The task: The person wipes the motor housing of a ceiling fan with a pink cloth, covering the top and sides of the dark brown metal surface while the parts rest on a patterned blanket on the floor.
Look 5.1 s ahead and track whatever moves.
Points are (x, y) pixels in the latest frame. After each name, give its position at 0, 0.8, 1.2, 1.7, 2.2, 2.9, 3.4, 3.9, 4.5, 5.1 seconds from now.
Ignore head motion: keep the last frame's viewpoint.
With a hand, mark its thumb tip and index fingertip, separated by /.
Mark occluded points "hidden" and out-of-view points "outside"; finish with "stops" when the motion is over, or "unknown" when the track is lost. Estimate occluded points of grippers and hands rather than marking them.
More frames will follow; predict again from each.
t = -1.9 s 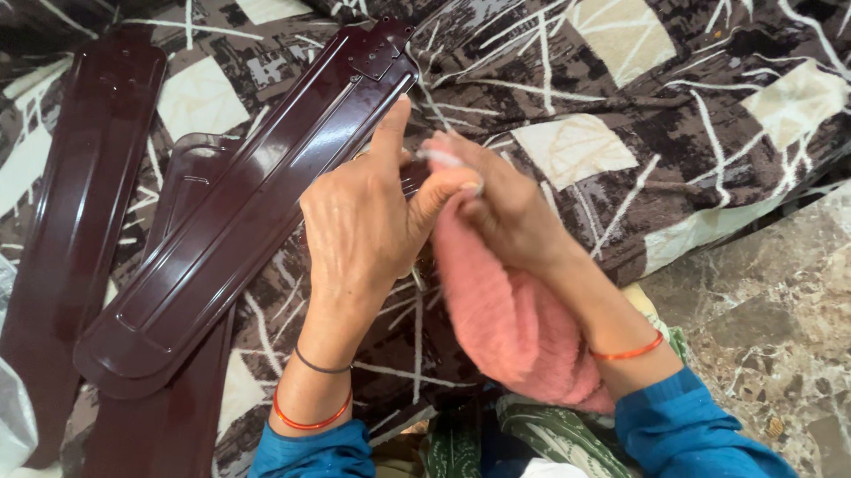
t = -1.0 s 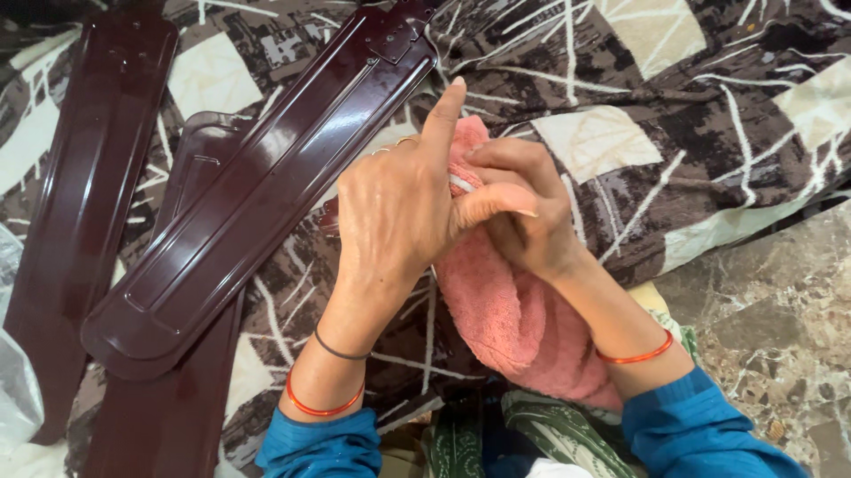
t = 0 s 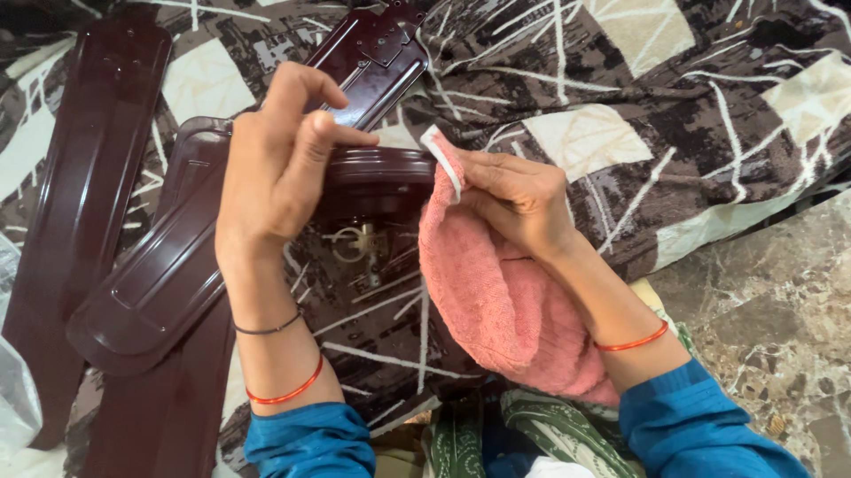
dark brown fan motor housing: (366, 183) (380, 180) (379, 189) (391, 183) (373, 177) (419, 215) (411, 169) (413, 172) (416, 172) (409, 178)
pink cloth with white trim: (503, 292) (506, 292) (485, 285) (484, 288) (503, 294) (518, 306) (515, 297) (523, 293) (524, 294) (504, 288)
left hand: (339, 100)/(339, 97) (350, 92)/(355, 84) (395, 120)/(394, 101) (412, 124)/(402, 96) (323, 86)/(338, 95) (486, 192)/(437, 186) (401, 114)/(413, 130) (386, 108)/(403, 125) (391, 112)/(405, 130) (406, 118)/(415, 136)
right hand: (468, 195)/(451, 155) (467, 184)/(464, 153) (440, 207)/(438, 176) (427, 225)/(429, 188) (448, 190)/(436, 137) (462, 229)/(473, 204) (479, 189)/(480, 171) (507, 181)/(502, 161) (508, 189)/(523, 178) (462, 195)/(444, 180)

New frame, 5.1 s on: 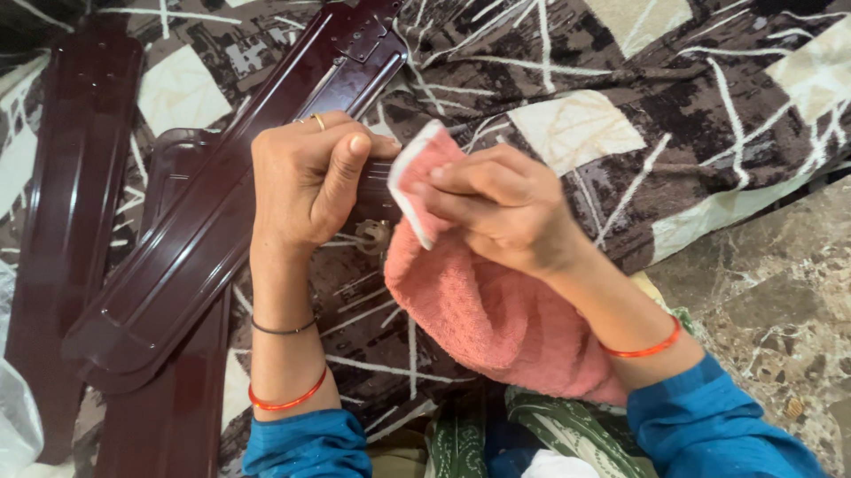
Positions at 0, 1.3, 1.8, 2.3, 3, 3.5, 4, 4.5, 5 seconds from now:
dark brown fan motor housing: (379, 189) (330, 185) (319, 194) (328, 178) (363, 166) (406, 194) (416, 189) (465, 173) (455, 171)
pink cloth with white trim: (485, 299) (498, 302) (480, 317) (478, 316) (440, 306) (481, 290) (498, 270) (523, 255) (534, 214)
left hand: (367, 128)/(385, 142) (194, 100)/(282, 117) (194, 107)/(271, 127) (187, 84)/(254, 55) (279, 187)/(320, 35) (383, 250)/(389, 61) (398, 275)/(348, 47) (538, 257)/(436, 79) (479, 230)/(475, 112)
right hand: (439, 201)/(415, 189) (463, 202)/(456, 199) (418, 244)/(398, 232) (384, 284)/(358, 274) (374, 265)/(368, 235) (426, 171)/(440, 149) (435, 133)/(426, 109) (469, 114)/(468, 80) (484, 107)/(495, 87)

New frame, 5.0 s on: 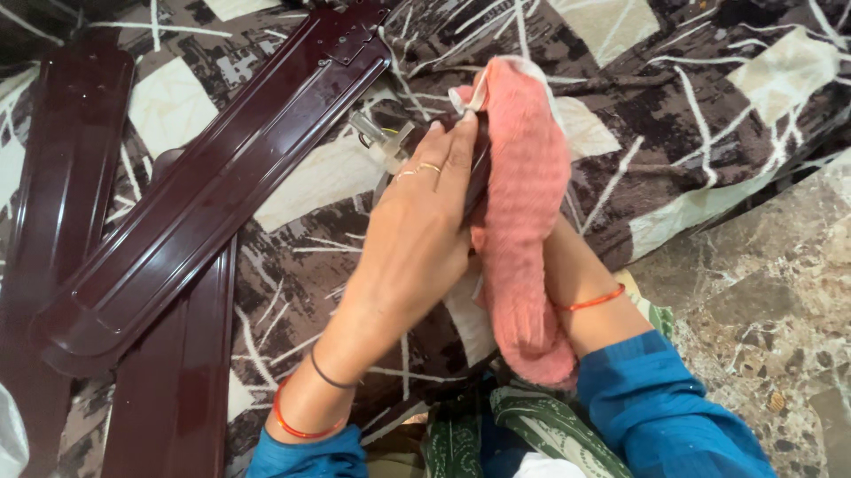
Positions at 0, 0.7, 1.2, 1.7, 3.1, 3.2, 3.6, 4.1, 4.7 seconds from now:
dark brown fan motor housing: (445, 173) (410, 185) (393, 225) (381, 204) (365, 160) (368, 160) (343, 154) (344, 156) (347, 148)
pink cloth with white trim: (521, 212) (508, 221) (481, 247) (491, 226) (450, 288) (451, 289) (470, 257) (450, 274) (457, 290)
left hand: (469, 229)/(463, 116) (419, 228)/(426, 133) (403, 248)/(392, 161) (402, 257)/(379, 154) (346, 152)/(367, 92) (354, 145)/(369, 94) (251, 101)/(305, 74) (253, 106)/(308, 77) (287, 84)/(304, 81)
right hand: (472, 112)/(482, 93) (450, 160)/(479, 80) (418, 150)/(426, 113) (423, 154)/(424, 99) (367, 180)/(362, 151) (370, 173)/(372, 144) (390, 124)/(396, 103) (367, 148)/(360, 114) (362, 261)/(362, 252)

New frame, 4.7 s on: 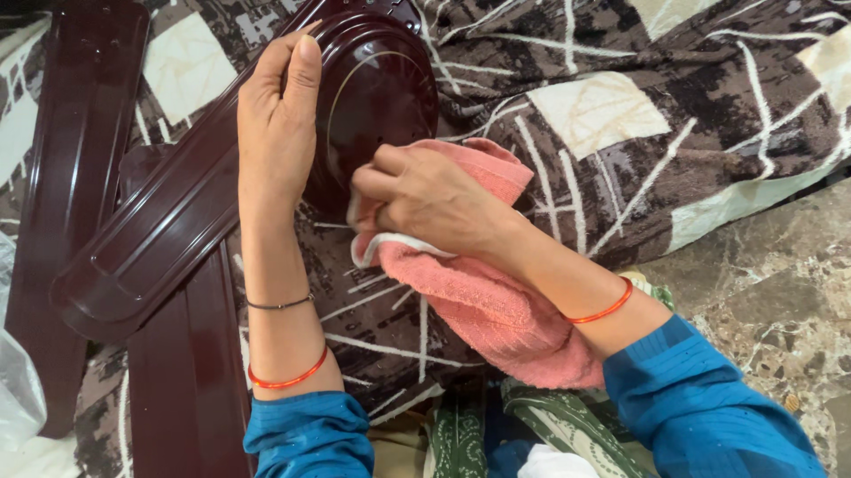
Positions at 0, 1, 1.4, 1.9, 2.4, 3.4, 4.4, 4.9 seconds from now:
dark brown fan motor housing: (368, 116) (363, 119) (363, 120) (403, 126) (388, 168) (366, 159) (371, 141) (400, 96)
pink cloth with white trim: (479, 272) (487, 275) (477, 232) (487, 246) (479, 254) (474, 253) (494, 240) (509, 218)
left hand: (307, 40)/(324, 39) (272, 47)/(326, 31) (272, 42)/(335, 26) (445, 150)/(417, 81) (423, 184)/(406, 115) (395, 179)/(381, 125) (393, 178)/(365, 86) (394, 133)/(384, 59)
right hand: (379, 238)/(379, 228) (453, 124)/(459, 121) (490, 57)/(472, 80) (479, 37)/(447, 50) (451, 88)/(432, 107) (378, 179)/(378, 128) (443, 80)/(425, 74) (472, 14)/(456, 12)

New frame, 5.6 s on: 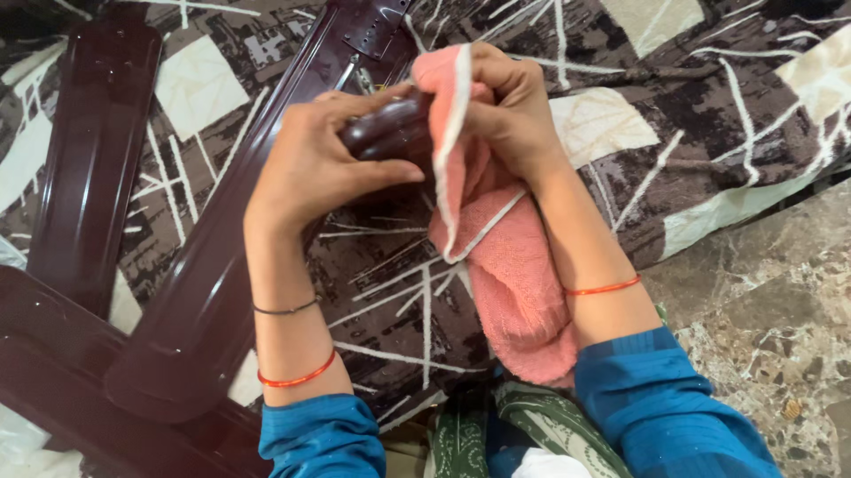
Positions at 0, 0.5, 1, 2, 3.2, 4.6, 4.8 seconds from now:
dark brown fan motor housing: (386, 143) (362, 135) (352, 145) (336, 128) (349, 166) (370, 169) (370, 167)
pink cloth with white trim: (495, 232) (500, 229) (491, 233) (481, 259) (455, 228) (492, 251) (485, 249)
left hand: (410, 178)/(400, 95) (356, 162)/(328, 89) (373, 151)/(334, 95) (256, 48)/(262, 105) (278, 85)/(304, 99) (307, 79)/(326, 116) (277, 69)/(318, 93)
right hand: (442, 110)/(437, 87) (442, 89)/(435, 95) (416, 113)/(415, 102) (352, 211)/(351, 204) (348, 274)/(317, 237) (431, 114)/(437, 88) (384, 125)/(369, 119)

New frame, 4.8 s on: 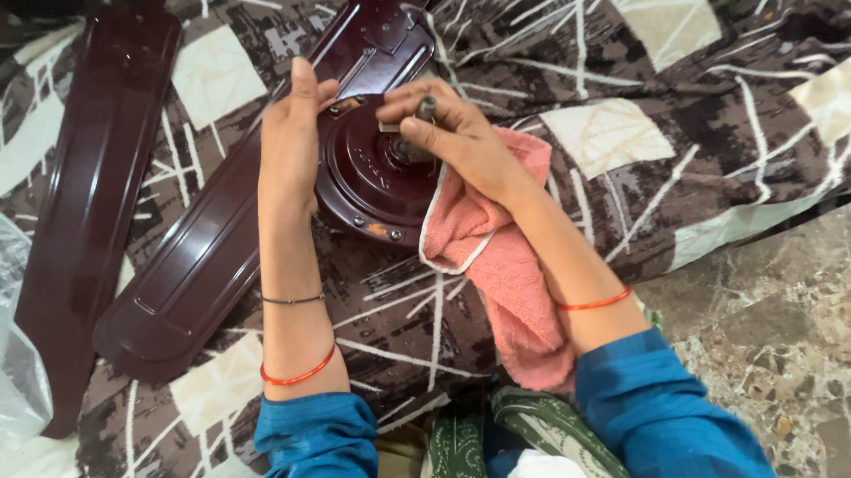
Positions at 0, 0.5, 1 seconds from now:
dark brown fan motor housing: (386, 166) (495, 74) hidden
pink cloth with white trim: (499, 252) (524, 254) hidden
left hand: (300, 63)/(335, 90) (401, 92)/(407, 53) (404, 160)/(372, 101)
right hand: (406, 124)/(389, 118) (538, 32)/(539, 45) unknown

